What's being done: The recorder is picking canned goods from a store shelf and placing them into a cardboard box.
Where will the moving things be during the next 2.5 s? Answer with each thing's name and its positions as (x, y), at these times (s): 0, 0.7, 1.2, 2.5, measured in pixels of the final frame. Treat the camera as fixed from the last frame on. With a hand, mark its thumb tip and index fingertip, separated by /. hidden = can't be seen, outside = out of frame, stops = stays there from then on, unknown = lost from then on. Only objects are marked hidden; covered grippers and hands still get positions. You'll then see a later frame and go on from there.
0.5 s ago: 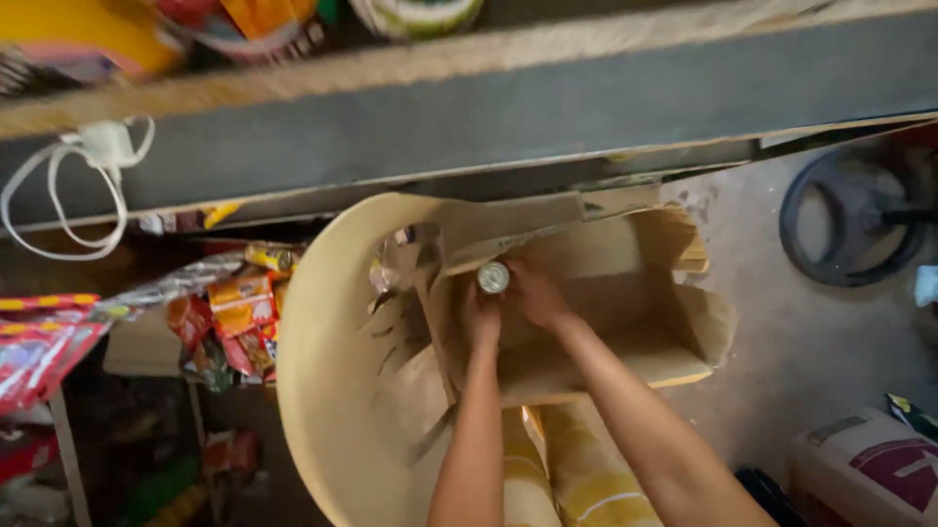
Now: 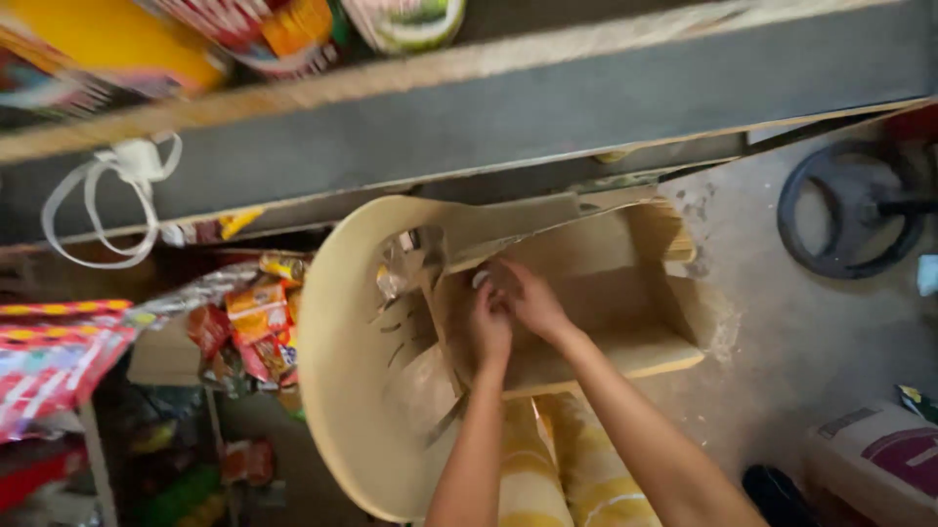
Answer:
small can with silver lid: (485, 281) hidden hidden (492, 338)
small can with silver pull-tab lid: hidden outside outside (596, 334)
left hand: (498, 298)/(491, 276) outside outside (592, 354)/(579, 305)
right hand: (506, 290)/(499, 256) outside outside (589, 350)/(600, 308)

